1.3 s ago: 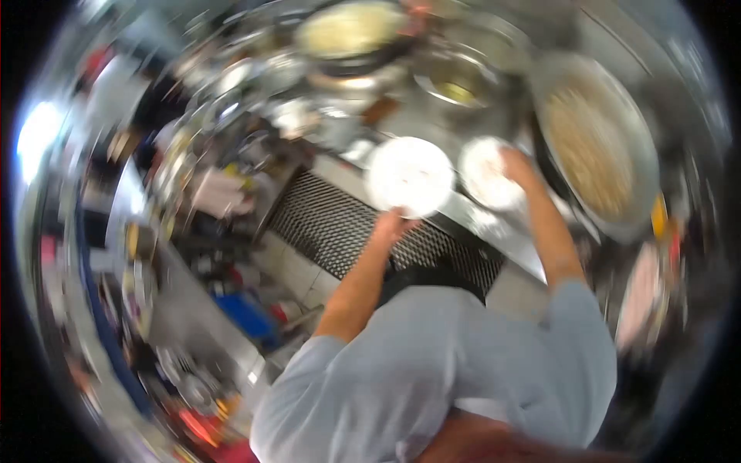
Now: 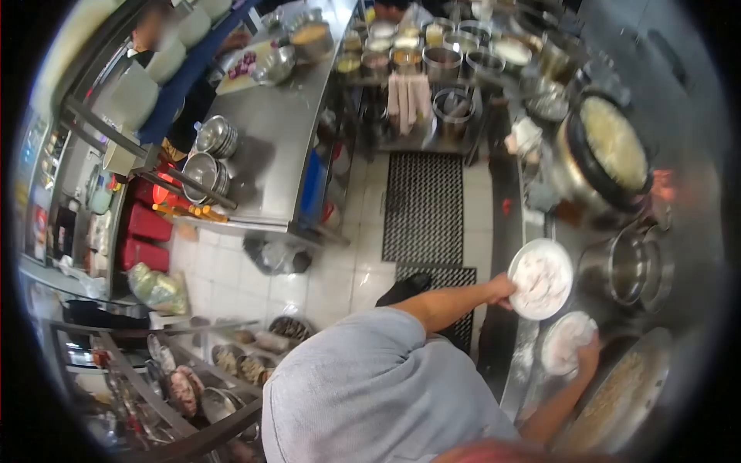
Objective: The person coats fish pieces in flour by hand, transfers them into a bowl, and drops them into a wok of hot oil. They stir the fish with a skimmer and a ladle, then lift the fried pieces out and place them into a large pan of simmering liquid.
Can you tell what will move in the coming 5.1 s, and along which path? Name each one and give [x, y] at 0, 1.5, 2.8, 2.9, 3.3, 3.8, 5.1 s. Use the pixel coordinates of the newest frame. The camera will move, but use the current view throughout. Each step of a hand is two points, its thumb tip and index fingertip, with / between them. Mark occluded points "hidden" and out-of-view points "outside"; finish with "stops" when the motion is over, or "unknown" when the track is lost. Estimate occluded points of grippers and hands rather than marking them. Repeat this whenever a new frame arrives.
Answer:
handful of floured fish pieces: [570, 341] [565, 345] [568, 335] [572, 335] [572, 337] [571, 300] [556, 273]
right hand: [574, 344]/[592, 328] [568, 352]/[584, 336] [557, 338]/[576, 325] [559, 338]/[576, 326] [561, 342]/[578, 332] [560, 306]/[578, 294] [550, 263]/[560, 256]

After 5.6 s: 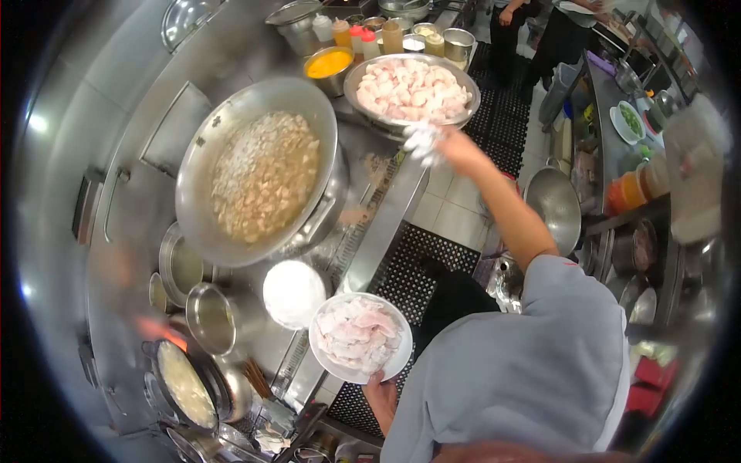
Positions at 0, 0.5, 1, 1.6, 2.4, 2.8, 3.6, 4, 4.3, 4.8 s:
white bowl of floured fish: [360, 337] [401, 198] [406, 183] [405, 185] [359, 331] [341, 373] [319, 369] stops
handful of raw fish pieces: hidden [423, 107] [403, 116] [414, 104] [392, 43] [272, 226] [292, 303] stops
left hand: [380, 375]/[366, 355] [415, 237]/[399, 225] [418, 216]/[404, 207] [415, 222]/[402, 211] [389, 364]/[373, 348] [372, 391]/[360, 381] [348, 380]/[339, 374] stops
right hand: [423, 139]/[413, 133] [427, 119]/[420, 93] [419, 126]/[400, 110] [407, 99]/[396, 95] [385, 28]/[379, 28] [262, 208]/[252, 203] [278, 290]/[263, 292] [294, 310]/[275, 304] [288, 294]/[270, 290] [290, 297]/[268, 293]

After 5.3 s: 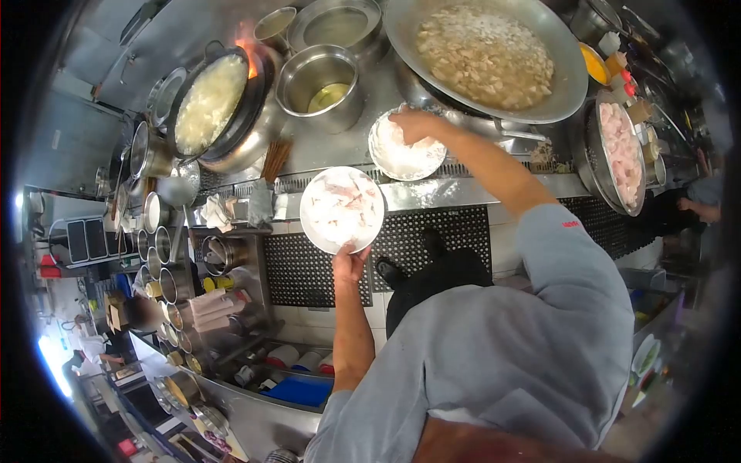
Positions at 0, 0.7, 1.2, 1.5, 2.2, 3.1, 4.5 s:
right hand: [408, 136]/[392, 116] [406, 151]/[398, 124] [399, 156]/[388, 131] [403, 135]/[393, 112] [406, 138]/[392, 122] [389, 158]/[378, 153] [401, 142]/[388, 126]

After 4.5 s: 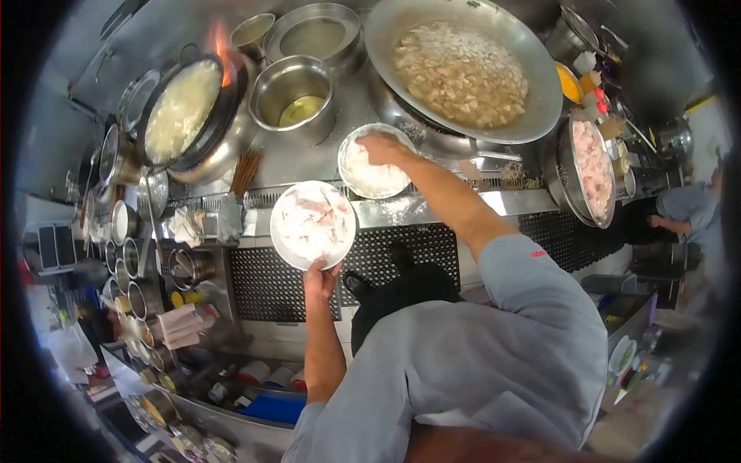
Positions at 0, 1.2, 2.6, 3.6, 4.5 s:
white bowl of floured fish: [313, 226] [312, 226] [313, 224] [306, 212] [310, 214]
handful of raw fish pieces: [370, 161] [369, 161] [366, 162] [299, 207] hidden
left hand: [324, 259]/[325, 247] [322, 257]/[322, 247] [325, 259]/[323, 246] [321, 250]/[315, 232] [319, 252]/[312, 236]
right hand: [375, 159]/[361, 143] [381, 167]/[363, 148] [374, 174]/[359, 153] [302, 231]/[291, 206] [386, 175]/[372, 158]

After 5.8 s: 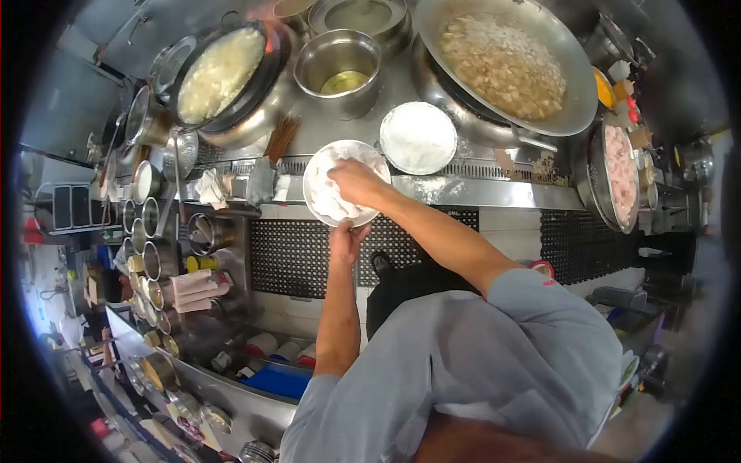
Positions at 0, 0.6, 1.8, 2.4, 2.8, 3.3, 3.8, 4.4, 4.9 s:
white bowl of floured fish: [346, 184] [344, 196] [282, 422] [274, 431] [265, 425] hidden hidden hidden hidden
left hand: [349, 222]/[351, 211] [350, 228]/[345, 214] [312, 418]/[305, 413] [303, 420]/[302, 422] [277, 358]/[277, 358] [262, 217]/[265, 213] [388, 120]/[391, 117] [285, 190]/[290, 185] [320, 171]/[323, 164]
right hand: [340, 192]/[333, 190] [426, 142]/[418, 135] [371, 114]/[379, 122] [351, 125]/[347, 130] [357, 134]/[356, 134] [350, 133]/[352, 126] [377, 138]/[376, 146] [371, 132]/[369, 124] [378, 116]/[373, 116]

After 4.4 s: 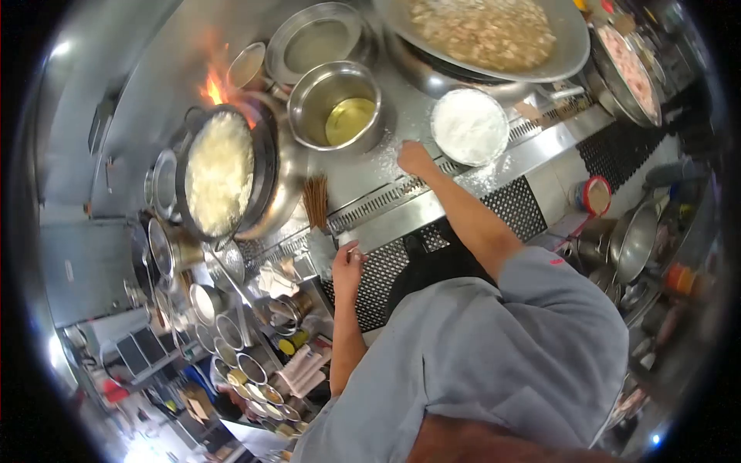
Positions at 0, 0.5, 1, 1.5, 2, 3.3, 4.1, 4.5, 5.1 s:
long-handled metal ladle: [235, 288] [235, 288] [235, 288] [235, 288] [235, 288] [235, 288] [196, 293] [189, 251] [303, 71]
left hand: [357, 253]/[358, 244] [382, 218]/[380, 210] [388, 171]/[391, 170] [396, 176]/[401, 174] [331, 169]/[331, 167] [348, 195]/[357, 198] [235, 312]/[239, 316] [235, 288]/[233, 280] [304, 79]/[318, 84]
right hand: [404, 153]/[397, 146] [407, 137]/[399, 137] [416, 146]/[407, 138] [398, 156]/[390, 160] [413, 168]/[409, 157] [407, 177]/[400, 170] [371, 241]/[374, 231] [373, 237]/[375, 226] [415, 200]/[412, 193]

